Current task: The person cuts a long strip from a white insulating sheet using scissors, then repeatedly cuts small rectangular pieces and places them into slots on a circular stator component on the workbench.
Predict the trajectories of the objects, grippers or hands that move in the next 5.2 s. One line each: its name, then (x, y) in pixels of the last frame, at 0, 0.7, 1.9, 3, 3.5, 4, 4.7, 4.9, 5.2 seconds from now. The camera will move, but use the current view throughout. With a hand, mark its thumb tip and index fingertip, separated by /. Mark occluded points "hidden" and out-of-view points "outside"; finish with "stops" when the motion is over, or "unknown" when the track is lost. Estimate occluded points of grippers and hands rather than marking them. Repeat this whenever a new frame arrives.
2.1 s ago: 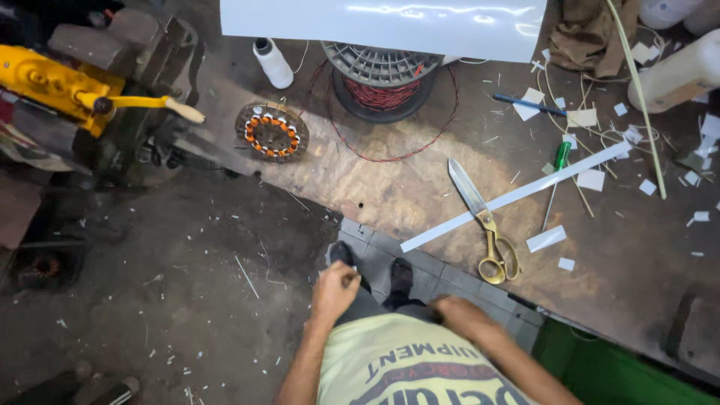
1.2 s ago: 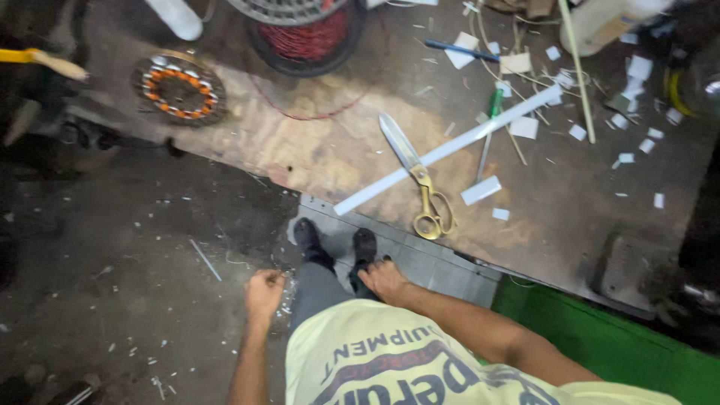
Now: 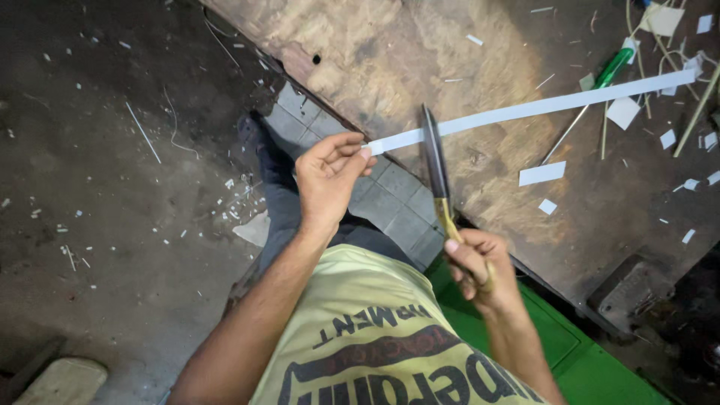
large scissors with brass handles: (442, 205) (431, 207) (412, 223) (409, 220) (417, 217) (416, 222) (418, 216) (418, 218) (421, 223)
long white insulation strip: (531, 108) (527, 100) (526, 93) (520, 91) (538, 89) (506, 86) (477, 83) stops
small white insulation piece: (375, 147) (381, 138) (385, 134) (385, 132) (387, 123) (380, 158) (382, 137) stops
small white insulation piece: hidden hidden hidden hidden (400, 119) (400, 75) stops
left hand: (364, 153)/(363, 139) (374, 143)/(372, 133) (376, 139)/(374, 132) (375, 136)/(374, 130) (383, 120)/(380, 108) (364, 155)/(370, 149) (376, 144)/(370, 133) stops
right hand: (452, 241)/(453, 260) (432, 240)/(436, 257) (430, 261)/(419, 265) (416, 255)/(414, 258) (414, 252)/(419, 261) (423, 253)/(428, 269) (418, 248)/(425, 263) (417, 248)/(424, 263) (424, 255)/(428, 269)

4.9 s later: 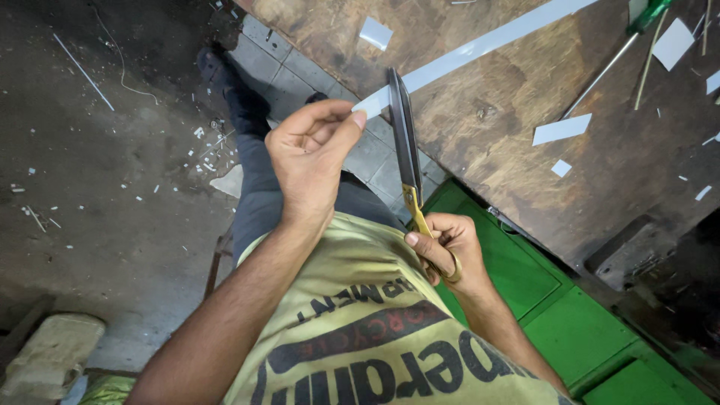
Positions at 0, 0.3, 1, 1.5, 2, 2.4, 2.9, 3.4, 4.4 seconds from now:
large scissors with brass handles: (412, 197) (415, 202) (413, 206) (411, 201) (432, 185) (414, 194) (414, 194) (415, 196) (408, 200)
long white insulation strip: (484, 44) (484, 47) (481, 49) (485, 49) (498, 31) (498, 31) (485, 40) (483, 43) (480, 44)
small white insulation piece: (366, 109) (366, 106) (366, 106) (366, 105) (360, 120) (354, 132) (359, 105) stops
left hand: (358, 119)/(352, 105) (357, 115)/(353, 102) (359, 114)/(354, 100) (358, 116)/(353, 102) (361, 71)/(361, 53) (338, 135)/(340, 127) (348, 115)/(341, 100) (351, 115)/(346, 105) (352, 112)/(347, 103)
right hand: (410, 235)/(418, 251) (418, 242)/(422, 257) (429, 250)/(421, 251) (409, 246)/(419, 248) (425, 233)/(432, 240) (420, 236)/(431, 252) (416, 234)/(425, 250) (416, 234)/(426, 250) (410, 244)/(420, 249)

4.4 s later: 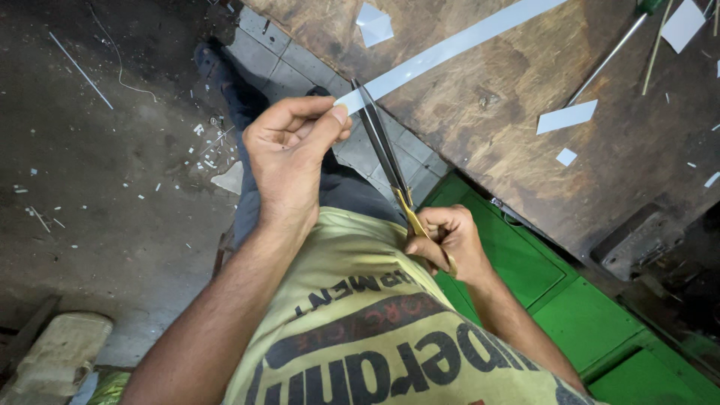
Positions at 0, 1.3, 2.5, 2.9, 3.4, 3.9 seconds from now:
large scissors with brass handles: (403, 198) (414, 190) (416, 207) (419, 210) (410, 199) (408, 197)
long white insulation strip: (467, 38) (471, 40) (435, 36) (443, 45) (452, 51) (462, 51)
right hand: (406, 244)/(417, 247) (417, 228)/(428, 246) (435, 251)/(429, 252) (439, 254)/(432, 254) (430, 248)/(425, 246) (411, 247)/(423, 249)

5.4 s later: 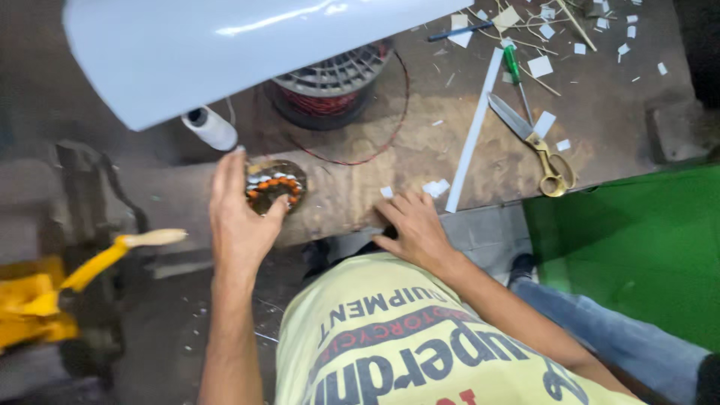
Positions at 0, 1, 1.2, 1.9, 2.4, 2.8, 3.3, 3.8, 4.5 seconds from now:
round stator with copper coils: (274, 187) (312, 200) (309, 197) (310, 195) (308, 196) (311, 195) (316, 195) (306, 197) (303, 199)
small white insulation piece: (432, 189) (432, 189) (432, 189) (432, 189) (432, 189) (432, 189) (432, 189) (417, 195) (396, 203)
small white insulation piece: (442, 186) (442, 186) (442, 186) (430, 204) (422, 216) (385, 194) (335, 187) hidden hidden
small white insulation piece: (387, 192) (350, 204) (328, 196) hidden hidden hidden hidden hidden hidden
left hand: (281, 199)/(244, 156) (318, 202)/(309, 180) (315, 201)/(310, 182) (316, 187)/(305, 177) (313, 186)/(302, 178) (314, 187)/(304, 181) (324, 199)/(313, 170) (313, 190)/(300, 181) (307, 190)/(298, 187)
right hand: (381, 239)/(379, 206) (353, 210)/(356, 203) (334, 208)/(335, 199) (384, 188)/(383, 179) (418, 227)/(414, 216) (384, 205)/(386, 194) (335, 189)/(335, 189) (390, 189)/(387, 175) (398, 210)/(401, 199)

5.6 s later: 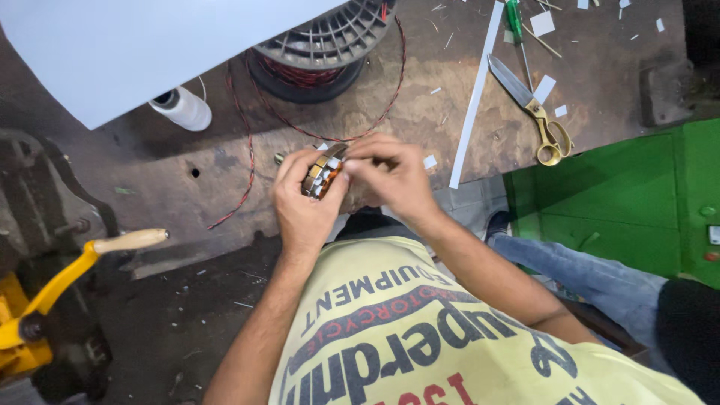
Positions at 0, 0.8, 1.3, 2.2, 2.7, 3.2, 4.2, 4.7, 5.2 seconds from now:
large scissors with brass handles: (536, 109) (536, 109) (536, 109) (536, 109) (536, 109) (536, 109) (510, 127) (463, 200) (463, 202)
long white insulation strip: (476, 94) (476, 94) (476, 94) (476, 94) (476, 94) (476, 94) (476, 94) (559, 136) (496, 174)
round stator with copper coils: (325, 172) (330, 175) (333, 179) (326, 181) (356, 186) (378, 190) stops
small white insulation piece: (323, 146) (323, 146) (323, 146) (323, 146) (323, 146) (345, 127) (413, 206) (436, 234) (406, 221)
small white insulation piece: (430, 162) (417, 177) (357, 171) hidden hidden hidden hidden hidden hidden
left hand: (337, 171)/(322, 155) (348, 187)/(316, 147) (345, 185)/(321, 145) (334, 173)/(320, 167) (360, 171)/(349, 164) (337, 154)/(336, 135) (461, 234)/(464, 183) (431, 238)/(411, 219) (408, 227)/(396, 222)
right hand: (358, 164)/(356, 158) (423, 179)/(424, 171) (369, 181)/(368, 175) (402, 165)/(400, 159) (501, 175)/(503, 169) (506, 195)/(506, 188) (584, 165)/(580, 143) (527, 218)/(532, 222) (513, 226)/(519, 227)

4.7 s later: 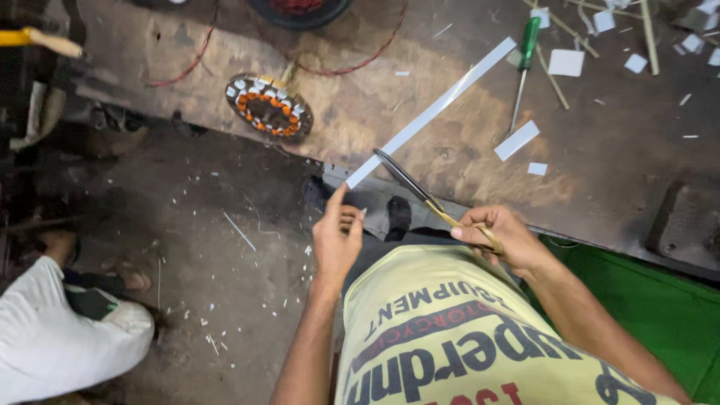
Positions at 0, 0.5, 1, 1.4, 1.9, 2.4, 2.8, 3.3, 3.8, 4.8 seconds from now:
large scissors with brass handles: (436, 209) (437, 212) (440, 211) (441, 210) (458, 242) (427, 228) (425, 227) (442, 209) (434, 220) (441, 216)
long white insulation strip: (433, 110) (406, 126) (386, 140) (385, 142) (377, 145) (375, 144) (374, 144) (368, 128) (368, 128) (358, 137)
small white insulation piece: (363, 213) (347, 188) (355, 189) (356, 188) (353, 187) (354, 186) (354, 186) (349, 196) (344, 206) (362, 186)
left hand: (357, 215)/(344, 187) (339, 194)/(333, 186) (344, 195)/(339, 190) (346, 195)/(341, 191) (340, 194)/(338, 189) (341, 192)/(339, 188) (342, 194)/(339, 190) (337, 173)/(333, 159) (333, 210)/(329, 206) (349, 196)/(344, 192)
right hand: (455, 233)/(462, 241) (440, 236)/(448, 242) (437, 235)/(442, 238) (439, 235)/(444, 237) (465, 258)/(461, 261) (430, 249)/(432, 252) (426, 258)/(432, 256) (437, 239)/(445, 244) (431, 244)/(441, 252) (431, 244)/(444, 251)

